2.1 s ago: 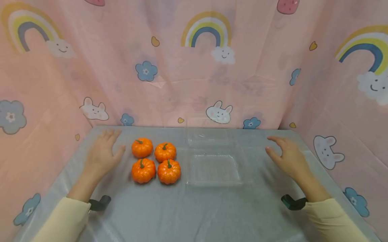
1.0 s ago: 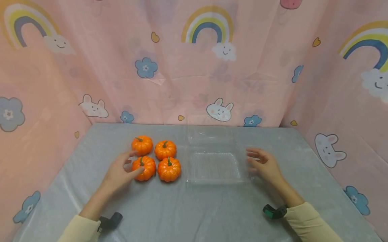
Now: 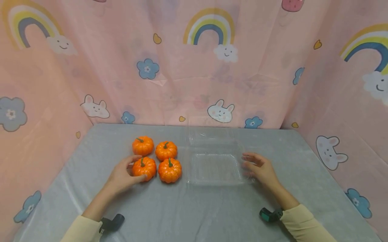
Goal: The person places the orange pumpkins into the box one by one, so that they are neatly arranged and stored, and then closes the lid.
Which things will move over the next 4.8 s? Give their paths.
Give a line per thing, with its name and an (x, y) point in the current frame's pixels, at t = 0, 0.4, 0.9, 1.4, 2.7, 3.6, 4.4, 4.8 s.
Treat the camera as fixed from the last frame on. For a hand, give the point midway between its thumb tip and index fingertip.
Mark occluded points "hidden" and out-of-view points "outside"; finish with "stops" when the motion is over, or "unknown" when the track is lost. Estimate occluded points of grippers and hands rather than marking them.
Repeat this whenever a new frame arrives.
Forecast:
orange pumpkin: (145, 169) (143, 167) (146, 158) (164, 154) (210, 160) (226, 164) (232, 168) (233, 169)
left hand: (151, 165) (148, 163) (152, 155) (169, 152) (215, 156) (231, 160) (237, 165) (238, 165)

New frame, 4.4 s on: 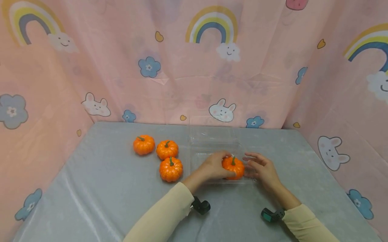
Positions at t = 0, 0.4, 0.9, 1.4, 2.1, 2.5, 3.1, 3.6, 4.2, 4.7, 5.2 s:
orange pumpkin: (171, 170) (171, 170) (171, 170) (171, 170) (171, 170) (171, 170) (171, 170) (171, 172) (170, 169) (176, 162) (191, 157)
left hand: (239, 165) (240, 165) (238, 163) (230, 158) (202, 152) (184, 154) (176, 163) (175, 165) (173, 163) (179, 156) (195, 152)

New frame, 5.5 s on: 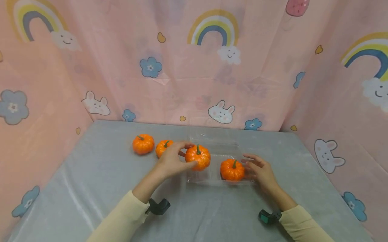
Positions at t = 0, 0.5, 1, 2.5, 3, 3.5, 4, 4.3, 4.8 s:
orange pumpkin: (198, 157) (205, 161) (208, 165) (209, 170) stops
left hand: (201, 154) (209, 158) (213, 161) (213, 166) (214, 165) (214, 153) (204, 150) (195, 146) (179, 141)

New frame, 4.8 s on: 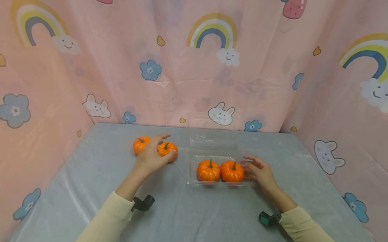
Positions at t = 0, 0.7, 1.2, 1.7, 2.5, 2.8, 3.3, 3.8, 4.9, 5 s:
orange pumpkin: (141, 145) (141, 145) (141, 145) (141, 145) (145, 146) (145, 146) (143, 144) (142, 140) (166, 134) (170, 134)
left hand: (178, 143) (154, 141) (147, 140) (145, 139) (146, 139) (146, 140) (144, 138) (145, 134) (171, 129) (175, 130)

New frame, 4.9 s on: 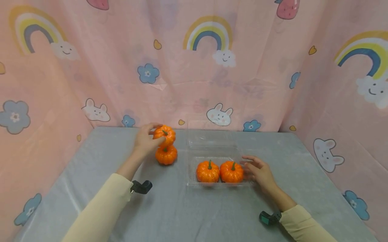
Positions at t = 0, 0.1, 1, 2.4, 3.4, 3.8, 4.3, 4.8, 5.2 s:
orange pumpkin: (164, 136) (168, 136) (193, 140) (219, 150) (223, 151) stops
left hand: (170, 132) (173, 132) (198, 136) (225, 147) stops

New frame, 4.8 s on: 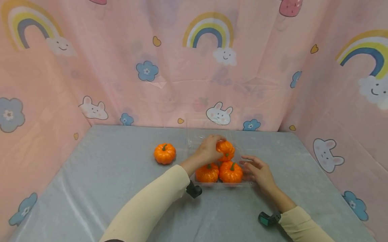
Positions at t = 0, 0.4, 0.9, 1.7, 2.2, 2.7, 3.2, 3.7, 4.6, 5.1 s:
left hand: (229, 147) (228, 148) (229, 149) (223, 146) (207, 139) (191, 135) (174, 138) (166, 142) (166, 146) (167, 147)

